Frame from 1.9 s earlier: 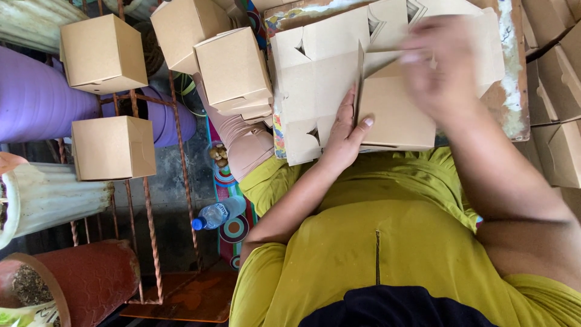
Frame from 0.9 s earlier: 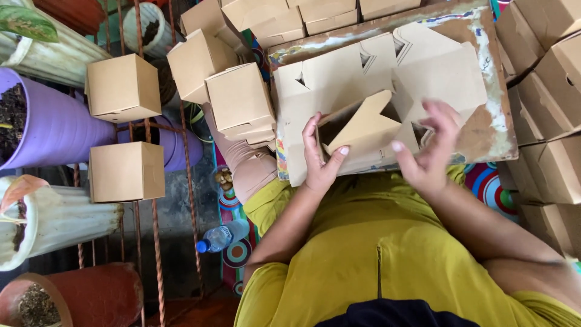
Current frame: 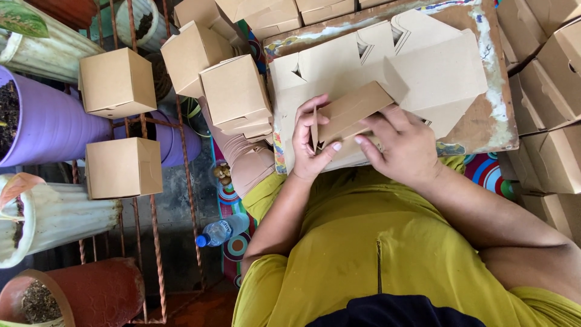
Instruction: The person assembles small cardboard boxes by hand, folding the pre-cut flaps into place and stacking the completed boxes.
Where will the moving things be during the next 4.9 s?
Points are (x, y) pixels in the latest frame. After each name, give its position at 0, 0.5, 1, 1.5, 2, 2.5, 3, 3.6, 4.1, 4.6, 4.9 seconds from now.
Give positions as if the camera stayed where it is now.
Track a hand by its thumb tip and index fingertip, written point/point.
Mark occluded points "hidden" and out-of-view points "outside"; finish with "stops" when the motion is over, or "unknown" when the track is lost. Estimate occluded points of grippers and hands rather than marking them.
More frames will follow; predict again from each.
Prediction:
small brown cardboard box: (354, 123) (354, 127) (348, 125) (348, 123) (346, 121) (348, 123) (345, 122) (343, 122) (357, 128) (341, 122) (342, 123)
left hand: (342, 145)/(326, 119) (339, 147)/(328, 128) (337, 133)/(320, 114) (335, 131)/(310, 98) (309, 129)/(310, 104) (318, 147)/(331, 132) (330, 143)/(339, 123) (320, 130)/(294, 102) (336, 163)/(300, 125) (326, 159)/(297, 127) (330, 167)/(299, 130)
right hand: (360, 138)/(363, 121) (377, 117)/(379, 79) (380, 127)/(359, 125) (362, 131)/(353, 114) (352, 130)/(350, 110) (352, 127)/(350, 104) (353, 122)/(351, 101) (354, 132)/(365, 80) (383, 135)/(393, 84) (382, 146)/(391, 95) (384, 144)/(387, 102)

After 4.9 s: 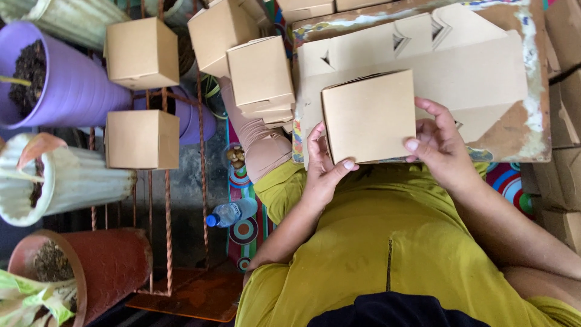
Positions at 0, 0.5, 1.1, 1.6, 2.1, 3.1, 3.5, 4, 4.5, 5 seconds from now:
small brown cardboard box: (369, 118) (366, 117) (121, 164) (102, 143) (104, 132) (120, 131) stops
pre-cut cardboard box blank: (418, 74) (418, 74) (418, 74) (418, 74) (418, 74) (409, 86) (408, 84) (405, 84) (407, 86) (421, 80)
left hand: (352, 163)/(323, 122) (344, 163)/(313, 127) (140, 200)/(133, 182) (94, 178)/(92, 181) (156, 149)/(126, 138) (318, 124)/(302, 108) (319, 120)/(303, 103) (316, 122)/(302, 102) (318, 125)/(311, 102) (318, 134)/(313, 129)
right hand: (409, 145)/(417, 100) (400, 145)/(407, 107) (404, 147)/(403, 119) (406, 144)/(407, 117) (426, 140)/(429, 114) (501, 102)/(530, 78) (504, 98)/(539, 76) (497, 94)/(531, 72) (494, 99)/(522, 73) (507, 83)/(553, 51)

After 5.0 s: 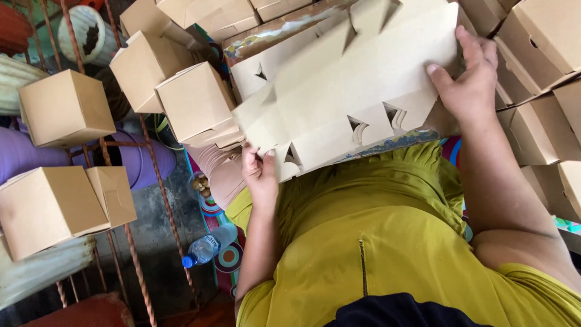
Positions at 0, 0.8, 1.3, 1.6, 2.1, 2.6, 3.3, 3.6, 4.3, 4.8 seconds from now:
pre-cut cardboard box blank: (352, 80) (359, 89) (357, 96) (343, 96) (342, 86) (346, 88) (344, 87) (336, 84) (345, 84) (350, 79)
left hand: (270, 151)/(263, 147) (298, 153)/(286, 130) (308, 149)/(320, 135) (302, 131)/(295, 139) (305, 120)/(305, 118) (320, 123)/(322, 129) (328, 122)/(330, 123) (328, 126)/(331, 115) (321, 114)/(335, 112) (348, 120)/(346, 121)
right hand: (432, 66)/(464, 29) (443, 83)/(499, 17) (452, 88)/(499, 33) (410, 117)/(422, 81) (393, 145)/(377, 126) (351, 123)/(345, 121) (353, 120)/(351, 119) (341, 121)/(343, 126) (371, 116)/(372, 116) (349, 127)/(345, 127)

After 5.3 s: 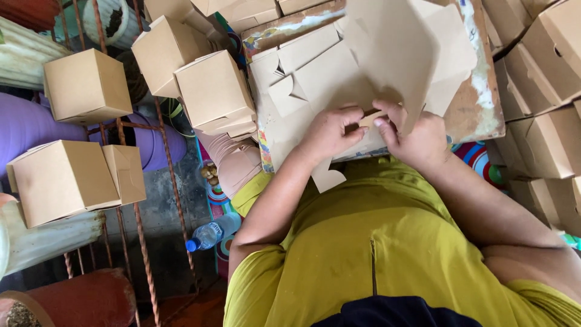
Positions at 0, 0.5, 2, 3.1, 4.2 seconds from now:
left hand: (365, 128)/(356, 125) (339, 127)/(334, 136) (362, 119)/(357, 128) (349, 117)/(354, 123) (352, 133)/(352, 118)
right hand: (378, 118)/(384, 103) (393, 101)/(388, 98) (421, 126)/(434, 101) (377, 114)/(361, 118) (365, 117)/(361, 119)

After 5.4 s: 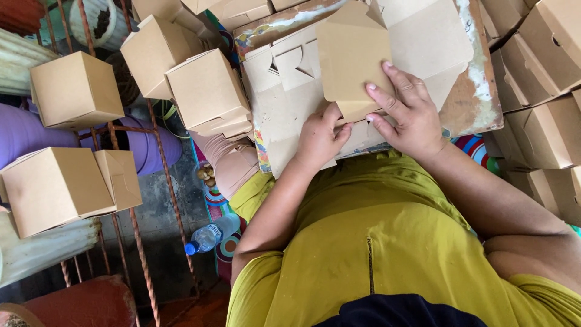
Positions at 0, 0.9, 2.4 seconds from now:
left hand: (353, 124)/(342, 119) (342, 122)/(345, 110) (348, 120)/(351, 111)
right hand: (368, 112)/(366, 86) (370, 115)/(372, 91) (367, 117)/(356, 94)

